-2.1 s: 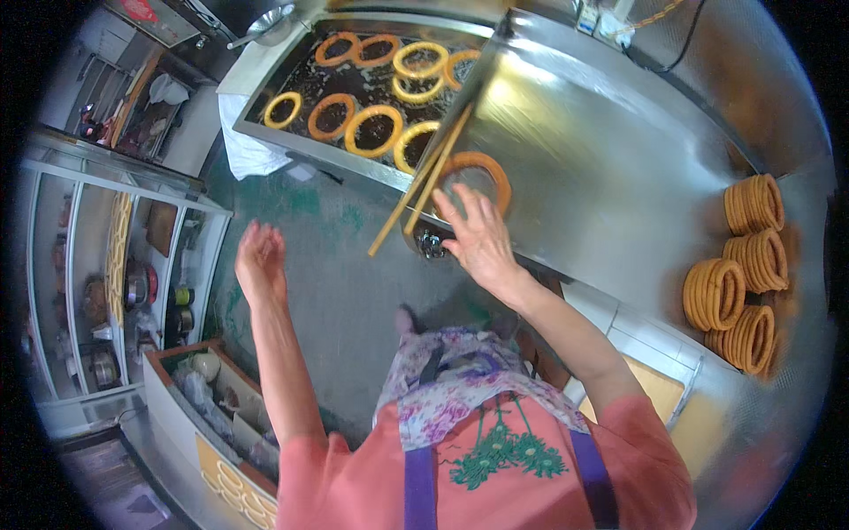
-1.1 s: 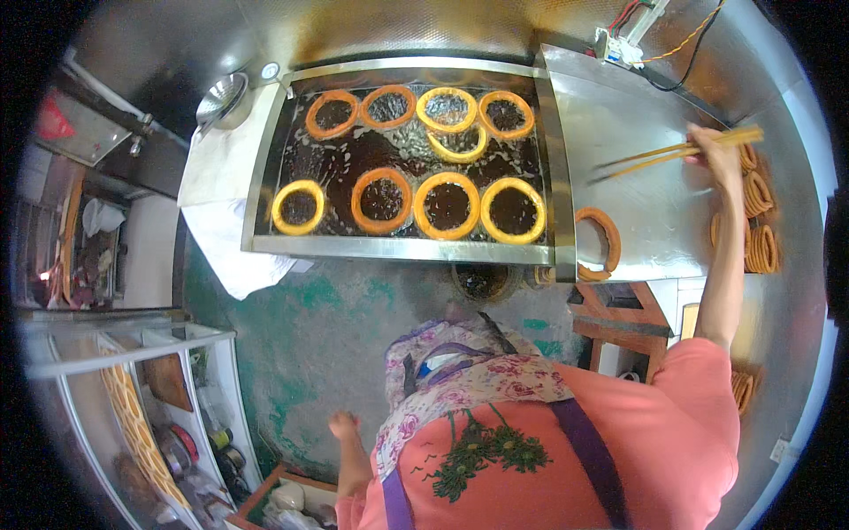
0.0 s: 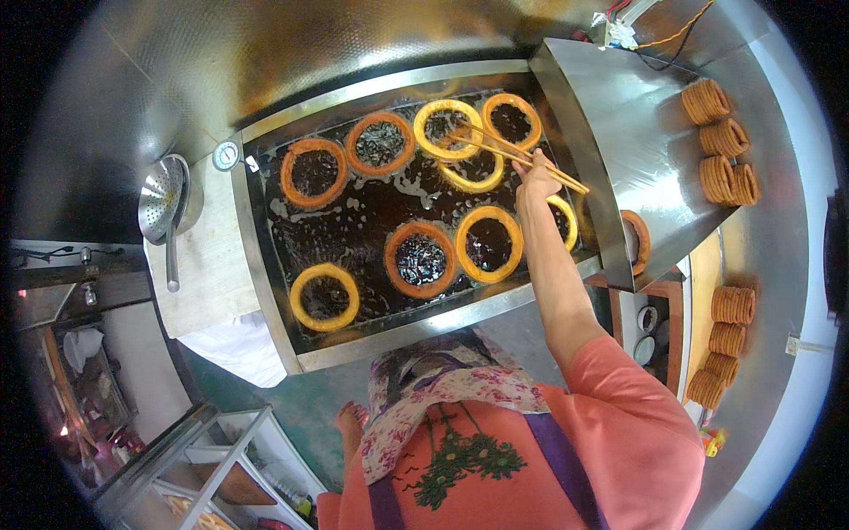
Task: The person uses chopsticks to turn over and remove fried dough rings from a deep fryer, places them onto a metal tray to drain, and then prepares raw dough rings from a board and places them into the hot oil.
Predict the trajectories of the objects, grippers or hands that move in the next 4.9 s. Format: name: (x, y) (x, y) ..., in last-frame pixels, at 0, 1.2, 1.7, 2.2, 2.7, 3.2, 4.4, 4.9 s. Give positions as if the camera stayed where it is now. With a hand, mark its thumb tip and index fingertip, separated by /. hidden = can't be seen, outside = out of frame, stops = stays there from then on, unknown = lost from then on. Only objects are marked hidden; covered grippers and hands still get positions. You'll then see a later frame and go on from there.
long wooden chopsticks: (517, 155) (544, 156) (565, 140) (576, 152) (525, 135) (487, 206) (498, 170) (574, 186)
browned fried dough ring: (421, 258) (421, 258) (421, 258) (421, 258) (421, 258) (421, 258) (393, 166) (469, 141)
golden dough ring: (447, 130) (441, 166) (433, 179) (433, 179) (443, 173) (447, 138) stops
golden dough ring: (471, 164) (471, 164) (471, 164) (505, 175) (511, 179) stops
left hand: (353, 406)/(352, 400) (377, 401)/(378, 394) (370, 393)/(369, 386) (378, 393)/(376, 387) (373, 393)/(372, 387) (389, 398)/(387, 392) (377, 398)/(374, 392) (357, 371)/(359, 367)
right hand: (538, 151)/(535, 154) (558, 141)/(558, 141) (580, 122)/(577, 125) (587, 135)/(587, 136) (530, 117)/(532, 119) (486, 187)/(487, 187) (562, 169)/(554, 172) (635, 214)/(628, 213)

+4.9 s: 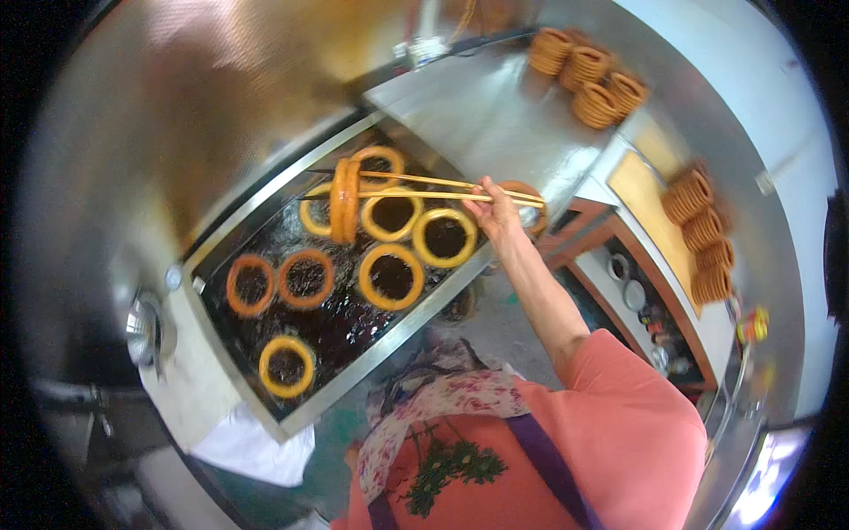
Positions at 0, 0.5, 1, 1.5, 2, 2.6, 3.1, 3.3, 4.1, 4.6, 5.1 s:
long wooden chopsticks: (424, 188) (560, 111) (365, 208) (349, 237) (361, 212) (450, 171) (598, 127) (534, 111) (290, 242) (292, 232) (344, 205)
browned fried dough ring: (345, 200) (508, 118) (520, 87) stops
browned fried dough ring: (306, 280) (306, 280) (306, 280) (315, 289) (304, 253) (355, 177) (544, 127) (548, 114) stops
browned fried dough ring: (251, 285) (251, 285) (251, 285) (251, 285) (251, 285) (251, 285) (251, 285) (251, 285) (260, 282) (247, 275) (285, 246)
left hand: (356, 436)/(357, 433) (362, 432)/(365, 429) (407, 461)/(402, 460) (416, 476)/(412, 475) (391, 458)/(386, 454) (359, 425)/(359, 421) (355, 406)/(356, 403) (362, 437)/(363, 432) (415, 492)/(413, 490) (396, 475)/(393, 474) (398, 466)/(395, 461)
right hand: (487, 178)/(483, 181) (580, 103)/(586, 105) (361, 192)/(362, 193) (358, 202)/(359, 207) (401, 180)/(399, 185) (506, 170)/(500, 173) (614, 119)/(615, 123) (573, 107)/(569, 111) (295, 216)/(298, 218) (334, 199)/(332, 204) (379, 178)/(377, 182)

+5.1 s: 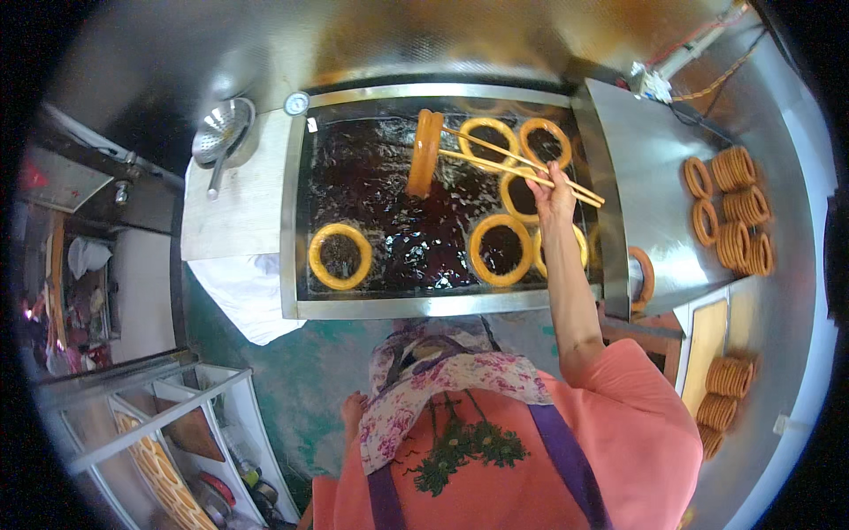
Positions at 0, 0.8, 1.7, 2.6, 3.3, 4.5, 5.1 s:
long wooden chopsticks: (507, 160) (711, 232) (722, 199) (610, 258) (548, 281) (553, 258) (524, 225)
browned fried dough ring: (424, 154) (659, 178) (682, 207) (688, 266) stops
golden dough ring: (527, 193) (527, 193) (527, 193) (527, 193) (527, 193) (500, 222) (480, 216)
golden dough ring: (501, 249) (501, 249) (501, 249) (501, 249) (462, 250) (408, 234) (408, 234)
left hand: (359, 396)/(360, 389) (354, 346)/(358, 348) (364, 345)/(367, 343) (346, 343)/(351, 339) (331, 361)/(332, 356) (342, 362)/(342, 355) (343, 373)/(344, 367)
right hand: (556, 164)/(550, 166) (739, 277)/(735, 273) (739, 194)/(735, 197) (642, 263)/(634, 264) (563, 271)/(560, 271) (577, 261)/(573, 264) (547, 222)/(544, 224)

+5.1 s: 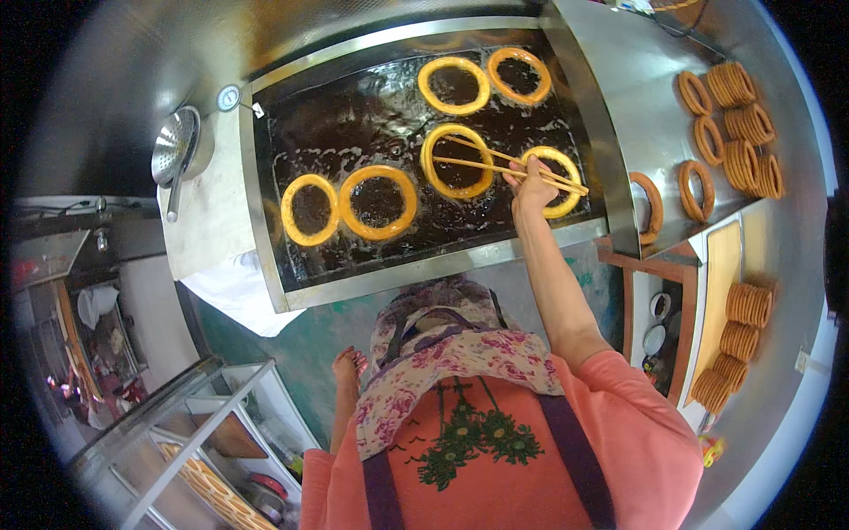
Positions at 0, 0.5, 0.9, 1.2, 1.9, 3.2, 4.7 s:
long wooden chopsticks: (507, 163) (459, 133) (453, 120) (504, 151) (548, 120) (433, 173) (584, 261)
golden dough ring: (458, 160) (410, 135) (383, 111) (404, 126) (304, 130) stops
left hand: (352, 351)/(352, 344) (364, 365)/(364, 359) (357, 364)/(356, 358) (360, 345)/(360, 337) (360, 349)/(359, 341) (363, 353)/(362, 348) (351, 347)/(353, 343)
right hand: (532, 157)/(529, 158) (485, 124)/(484, 128) (497, 119)/(492, 121) (540, 146)/(538, 147) (575, 120)/(574, 123) (475, 151)/(473, 154) (621, 276)/(616, 270)

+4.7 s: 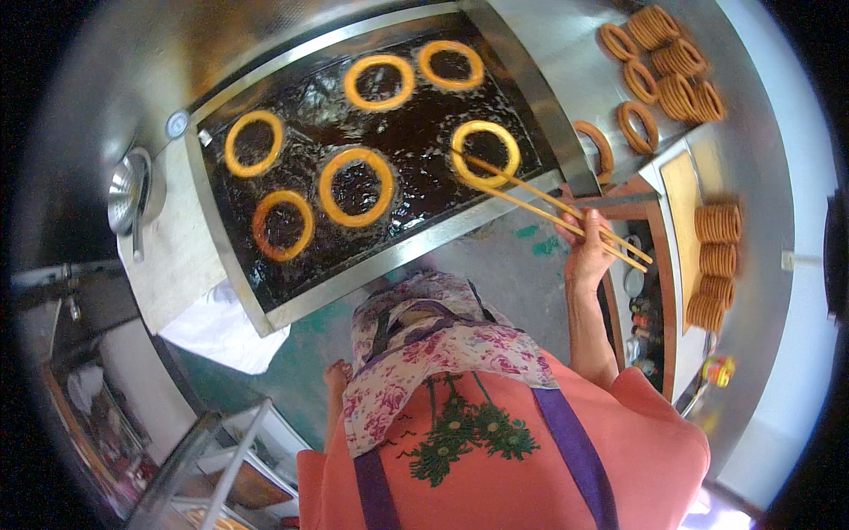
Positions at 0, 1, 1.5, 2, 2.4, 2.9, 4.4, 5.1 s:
long wooden chopsticks: (550, 208) (545, 200) (589, 188) (551, 152) (482, 172) (610, 210) hidden hidden
golden dough ring: (356, 187) (356, 187) (356, 187) (356, 187) (386, 189) (458, 181) stops
golden dough ring: (484, 154) (469, 151) (479, 157) (478, 148) (481, 119) stops
left hand: (341, 362)/(342, 357) (318, 341)/(317, 335) (336, 349)/(337, 342) (338, 362)/(338, 355) (355, 356)/(353, 349) (410, 370)/(411, 369) (528, 446)/(520, 446) (551, 495)/(552, 492)
right hand: (589, 213)/(583, 210) (583, 221)/(576, 219) (616, 183)/(611, 184) (565, 141)/(562, 140) (480, 162)/(477, 164) (618, 207)/(614, 208) (478, 339)/(481, 336) (525, 507)/(514, 509)

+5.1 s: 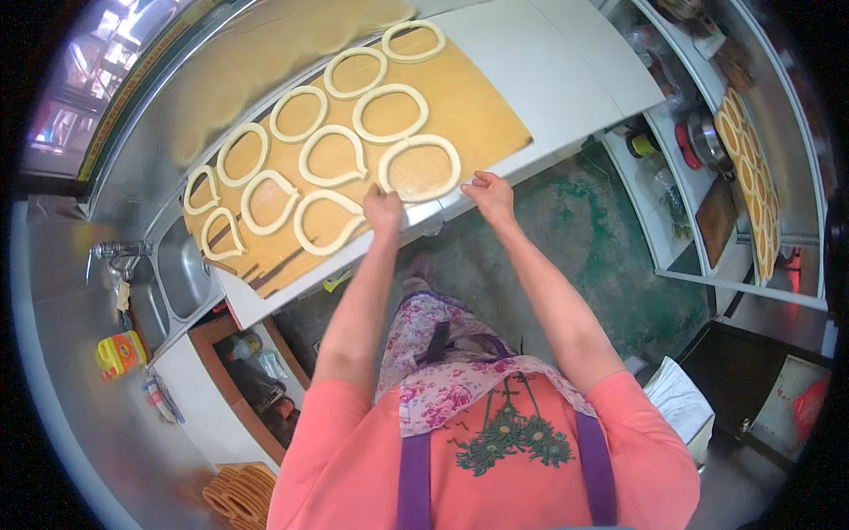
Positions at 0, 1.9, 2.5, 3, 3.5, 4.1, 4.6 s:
pale raw dough ring: (419, 168) (658, 516) (618, 512) (615, 498) hidden hidden hidden
left hand: (392, 192)/(384, 191) (669, 501)/(667, 500) (623, 501)/(621, 504) (649, 486)/(650, 489) (591, 435)/(600, 432) (441, 346)/(434, 328) (315, 204)/(304, 191)
right hand: (466, 190)/(480, 177) (650, 522)/(649, 519) (612, 515)/(612, 514) (607, 501)/(609, 502) (637, 493)/(637, 497) (525, 390)/(529, 372) (428, 164)/(443, 147)

